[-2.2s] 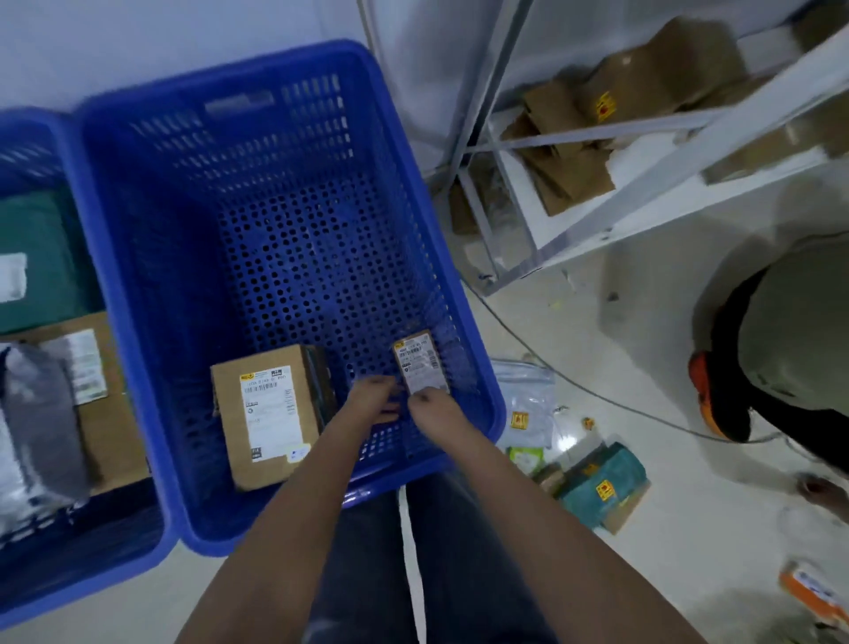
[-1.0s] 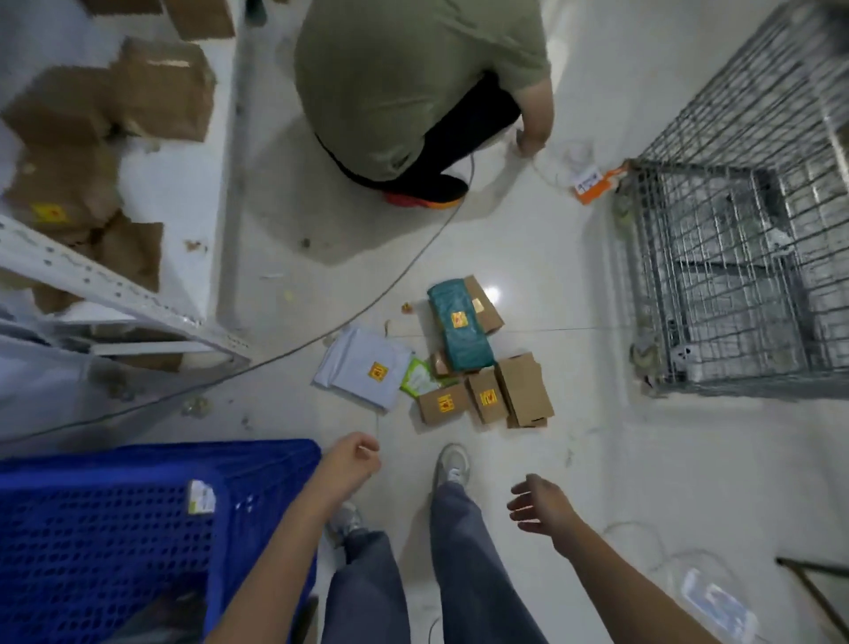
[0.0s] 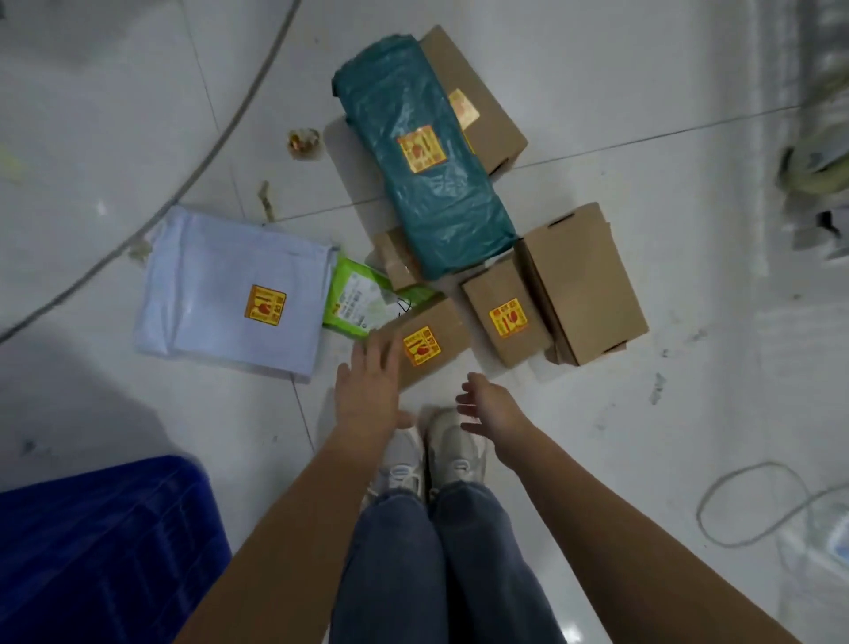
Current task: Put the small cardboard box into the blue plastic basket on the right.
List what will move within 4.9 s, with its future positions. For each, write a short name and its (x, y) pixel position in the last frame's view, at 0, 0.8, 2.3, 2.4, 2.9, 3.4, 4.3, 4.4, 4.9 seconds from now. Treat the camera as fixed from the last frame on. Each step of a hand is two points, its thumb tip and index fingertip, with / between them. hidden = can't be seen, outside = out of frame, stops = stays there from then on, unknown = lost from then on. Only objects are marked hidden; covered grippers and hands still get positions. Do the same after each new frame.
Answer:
small cardboard box marked 4-3: (419, 343) (438, 349) hidden hidden hidden outside outside outside outside
left hand: (414, 415)/(393, 327) (407, 370)/(446, 374) unknown
right hand: (470, 377)/(455, 388) (462, 349)/(436, 356) unknown

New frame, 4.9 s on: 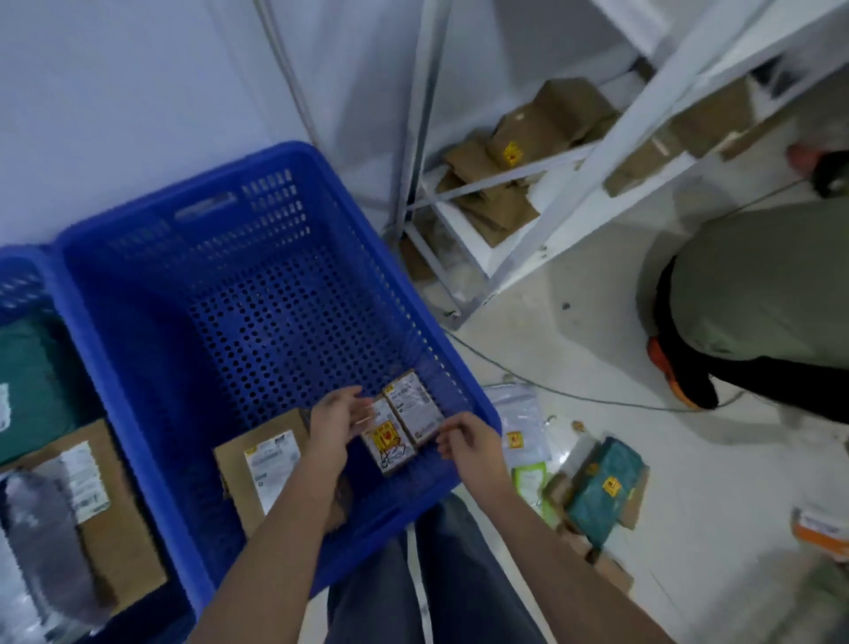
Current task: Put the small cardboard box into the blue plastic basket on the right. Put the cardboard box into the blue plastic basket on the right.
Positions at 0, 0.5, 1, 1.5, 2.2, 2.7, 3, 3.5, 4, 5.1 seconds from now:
flat cardboard box with white label: (612, 574) (612, 574) (612, 574) (612, 574) (601, 593) (614, 591) (607, 602) outside outside (349, 390)
left hand: (352, 400)/(360, 394) (561, 451)/(580, 452) (623, 630)/outside (601, 615)/(596, 605) (591, 594)/(579, 583) (608, 606)/(600, 585) (608, 594)/(601, 590) (727, 587)/(717, 581) (806, 618)/(790, 583) (278, 421)/(283, 408)
right hand: (456, 436)/(440, 437) outside outside outside (599, 622)/(601, 633) (583, 596)/(597, 600) (627, 633)/outside outside outside (408, 382)/(413, 351)

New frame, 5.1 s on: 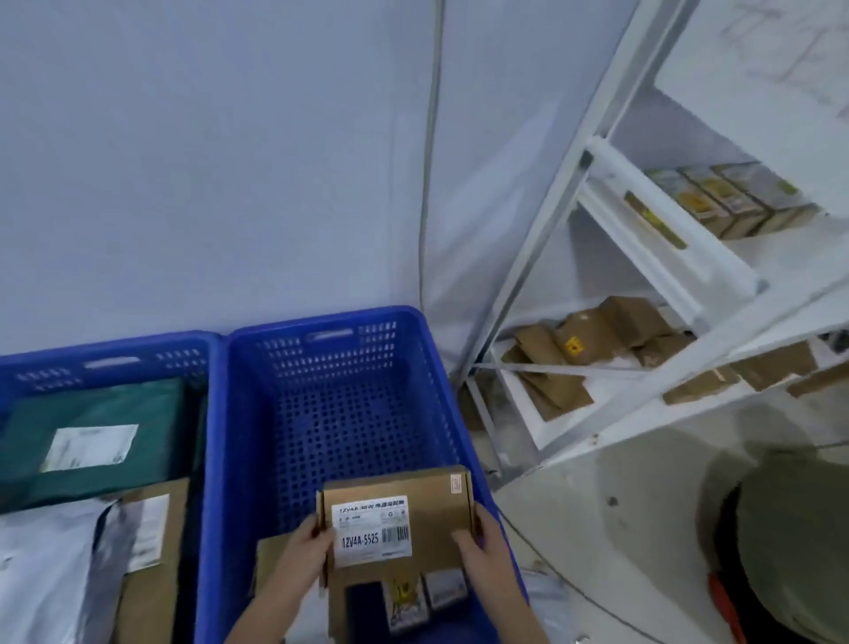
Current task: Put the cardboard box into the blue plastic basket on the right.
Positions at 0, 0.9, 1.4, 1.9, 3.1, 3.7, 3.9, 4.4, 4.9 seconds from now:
flat cardboard box with white label: (398, 523) (383, 490) (384, 499) (385, 500) (392, 511) (403, 515) (403, 515) hidden hidden
left hand: (333, 532)/(339, 522) (354, 479)/(347, 468) (358, 490)/(350, 484) (369, 534)/(343, 478) (370, 493)/(365, 486) (420, 544)/(433, 549) outside outside outside
right hand: (453, 532)/(462, 504) (411, 484)/(413, 451) (418, 486)/(415, 458) (409, 496)/(396, 461) (420, 498)/(412, 469) outside outside outside outside

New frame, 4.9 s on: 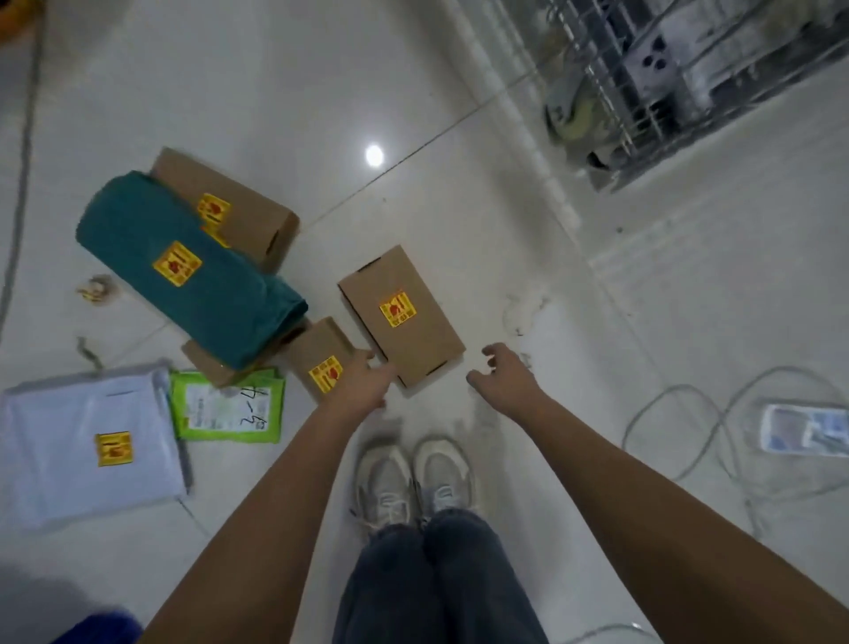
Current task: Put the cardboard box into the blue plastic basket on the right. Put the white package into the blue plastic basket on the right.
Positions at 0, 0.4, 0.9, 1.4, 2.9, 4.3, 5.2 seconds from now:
flat cardboard box with yellow fragile stickers: (401, 315) (398, 315) (399, 312) (391, 338) hidden outside outside
left hand: (398, 361)/(375, 356) (402, 354)/(379, 325) (412, 380)/(378, 312) (303, 356)/(292, 324) unknown
right hand: (465, 369)/(483, 349) (440, 354)/(452, 341) (419, 337)/(425, 354) (470, 326)/(505, 313) unknown

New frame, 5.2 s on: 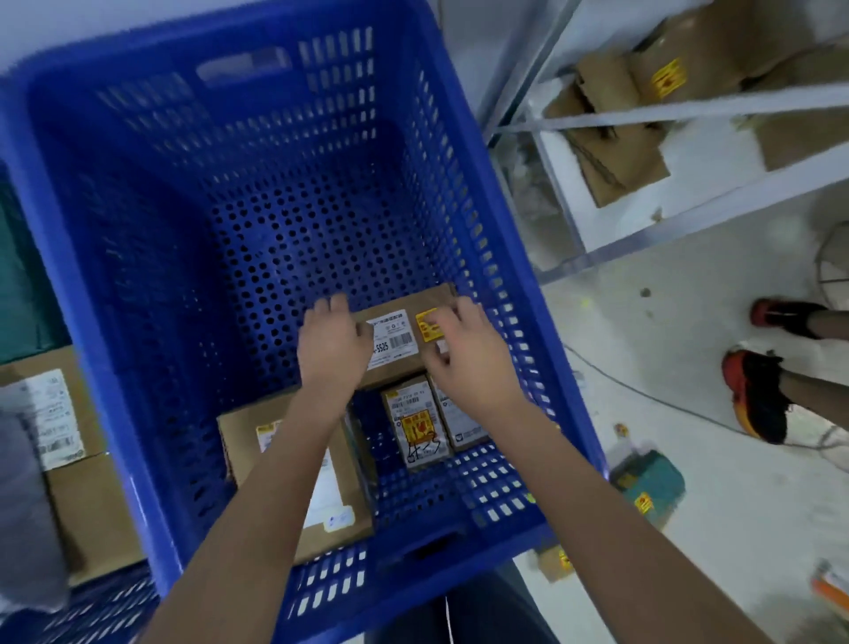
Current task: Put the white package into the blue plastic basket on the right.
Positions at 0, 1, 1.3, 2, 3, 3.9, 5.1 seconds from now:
white plastic mailer package: (539, 408) (539, 408) (539, 408) (539, 408) (635, 428) outside (156, 325)
left hand: (358, 317)/(341, 297) (651, 558)/(659, 555) (574, 510)/(563, 507) (537, 441)/(516, 427) (627, 451)/(618, 432) outside/(786, 615) (49, 497)/(77, 408)
right hand: (434, 338)/(432, 316) outside (621, 599)/(618, 598) (582, 464)/(591, 455) (625, 455)/(641, 461) outside (368, 374)/(440, 299)

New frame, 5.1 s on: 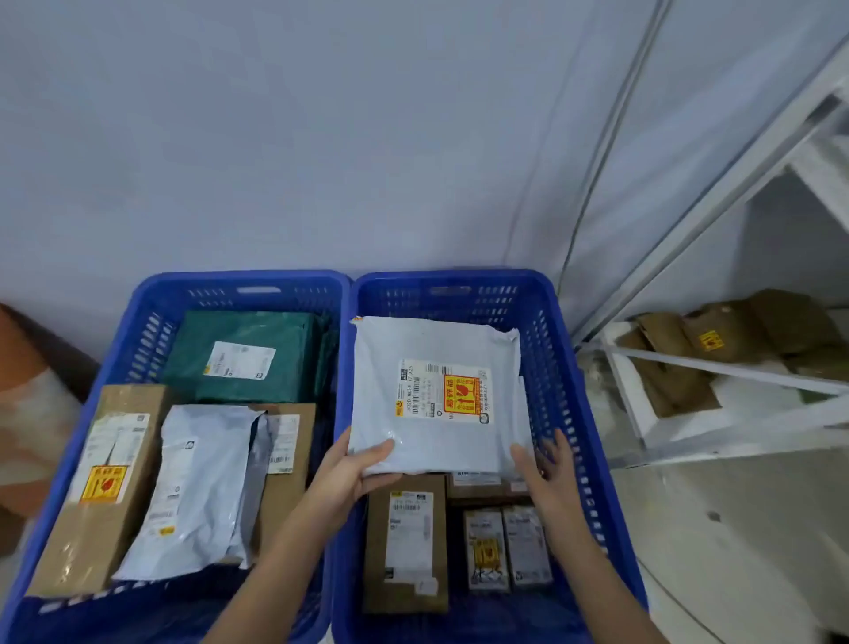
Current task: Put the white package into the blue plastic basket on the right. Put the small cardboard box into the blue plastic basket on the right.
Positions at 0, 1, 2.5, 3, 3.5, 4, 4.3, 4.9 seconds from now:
white plastic mailer package: (439, 396) (415, 381) (514, 461) hidden hidden hidden hidden hidden
left hand: (395, 447)/(386, 422) (388, 412)/(374, 382) (573, 540)/(587, 554) outside outside outside outside outside
right hand: (512, 449)/(548, 427) (438, 413)/(443, 402) outside outside outside outside outside outside

